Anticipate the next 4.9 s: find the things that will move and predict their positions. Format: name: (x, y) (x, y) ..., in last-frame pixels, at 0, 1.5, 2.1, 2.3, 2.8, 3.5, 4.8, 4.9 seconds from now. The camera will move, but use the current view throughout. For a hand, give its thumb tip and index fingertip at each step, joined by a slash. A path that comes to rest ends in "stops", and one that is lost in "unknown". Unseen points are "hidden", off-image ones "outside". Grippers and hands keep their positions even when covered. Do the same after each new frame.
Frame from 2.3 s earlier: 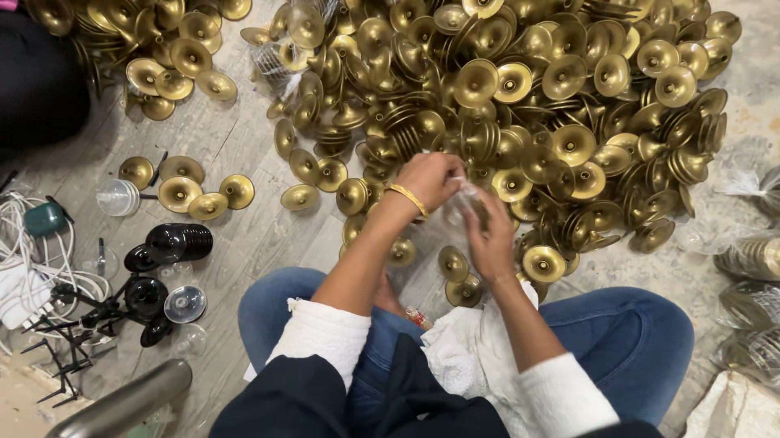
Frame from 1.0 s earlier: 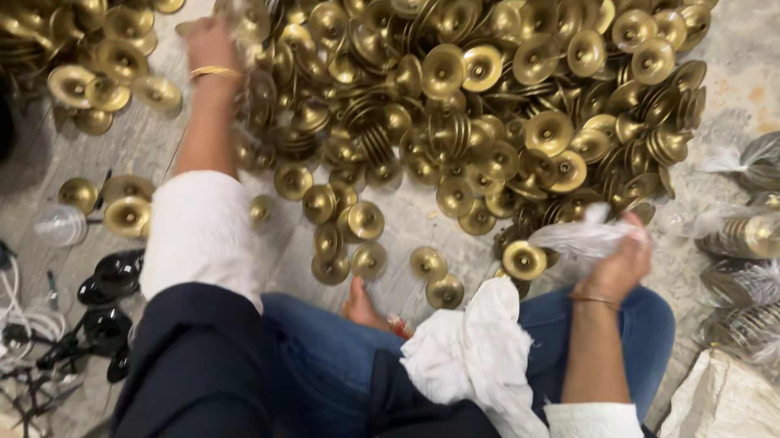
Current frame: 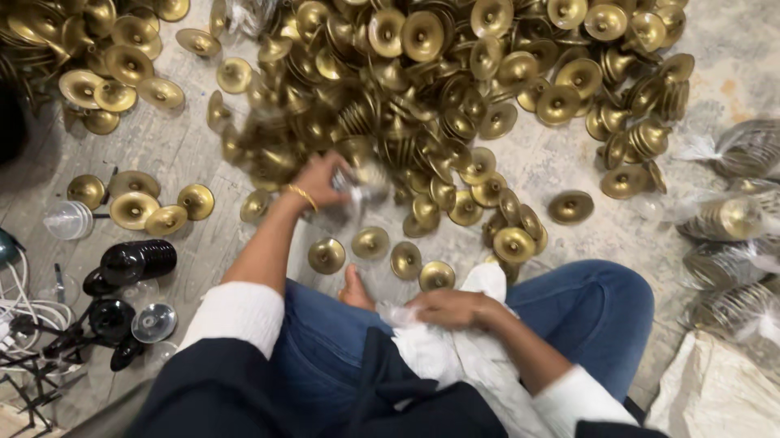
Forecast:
empty clear plastic bag: (402, 316) (477, 223) (471, 237) (470, 239) (506, 238) (471, 234) (493, 221) (490, 219)
bagged stack of gold discs: (361, 185) (434, 226) (437, 209) (436, 208) (364, 185) (411, 230) (430, 218) (430, 218)
left hand: (350, 202)/(347, 169) (423, 250)/(440, 202) (428, 248)/(426, 212) (428, 237)/(423, 189) (397, 194)/(373, 156) (388, 210)/(429, 190) outside outside
right hand: (421, 298)/(412, 288) (457, 210)/(468, 196) (480, 192)/(472, 189) (480, 187)/(471, 183) (522, 184)/(514, 179) (486, 180)/(477, 181) (480, 213)/(476, 206) (477, 213)/(473, 206)

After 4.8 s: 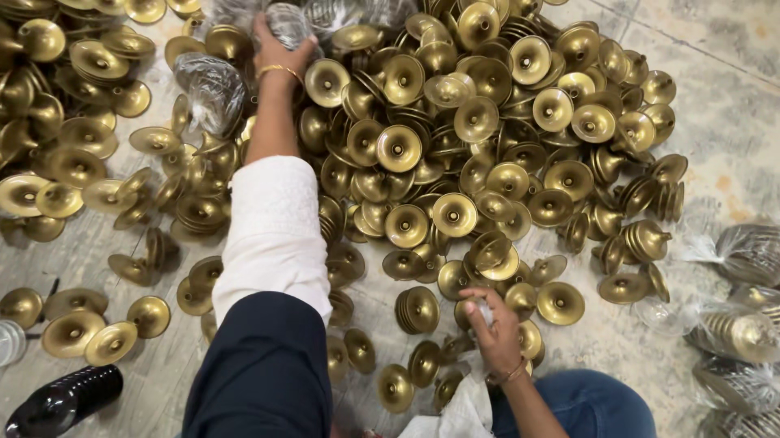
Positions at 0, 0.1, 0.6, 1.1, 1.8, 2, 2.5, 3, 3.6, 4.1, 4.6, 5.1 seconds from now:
empty clear plastic bag: (484, 314) (480, 312) (411, 372) (431, 282) (447, 356) (470, 361) (467, 367) (477, 369) (489, 338) (519, 328) (434, 301) (418, 296)
bagged stack of gold discs: (288, 27) (317, 41) (365, 302) (373, 276) (410, 315) (428, 334) (422, 335) (422, 321) (422, 305) (260, 191) hidden hidden
left hand: (324, 29)/outside (341, 48)/(293, 4) (392, 330)/(336, 274) (404, 298)/(352, 255) (392, 288)/(403, 251) (419, 356)/(423, 279) (418, 315)/(418, 266) (415, 322)/(423, 281) (403, 309)/(434, 280) (275, 184)/(250, 169) (222, 165)/(218, 151) (288, 135)/(271, 106)
right hand: (469, 305)/(466, 295) (467, 306)/(462, 294) (393, 316)/(392, 285) (416, 275)/(428, 270) (442, 286)/(433, 280) (460, 276)/(451, 274) (485, 282)/(476, 288) (496, 288)/(477, 294) (482, 283)/(496, 281) (530, 315)/(525, 293) (440, 269)/(442, 252) (412, 290)/(412, 280)

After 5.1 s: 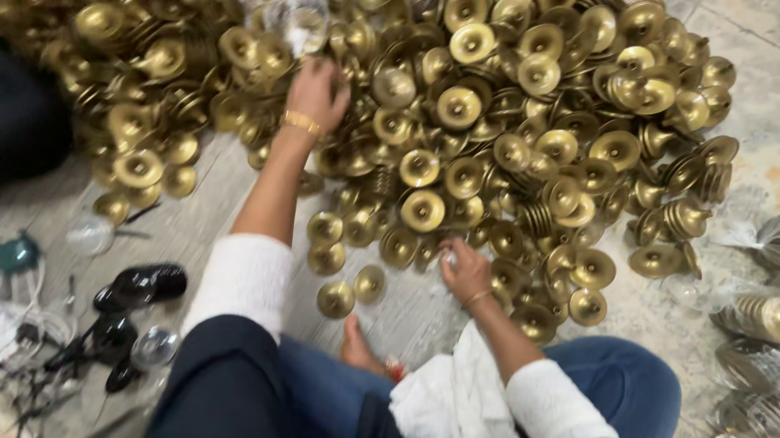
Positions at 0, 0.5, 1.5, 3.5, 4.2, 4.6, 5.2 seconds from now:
empty clear plastic bag: (448, 259) (436, 284) (463, 265) (545, 239) (451, 257) (469, 252) (476, 254)
bagged stack of gold discs: hidden outside (444, 205) hidden hidden hidden hidden
bagged stack of gold discs: hidden outside outside (447, 45) (430, 189) (452, 200) (432, 203)
left hand: (350, 91)/(339, 62) (406, 2)/outside (430, 223)/(429, 180) (471, 25)/outside (448, 207)/(404, 153) (458, 206)/(422, 173) (414, 175)/(415, 192)
right hand: (443, 253)/(445, 245) (436, 277)/(437, 270) (459, 227)/(465, 208) (572, 218)/(575, 206) (449, 214)/(458, 202) (485, 217)/(485, 196) (488, 203)/(503, 176)

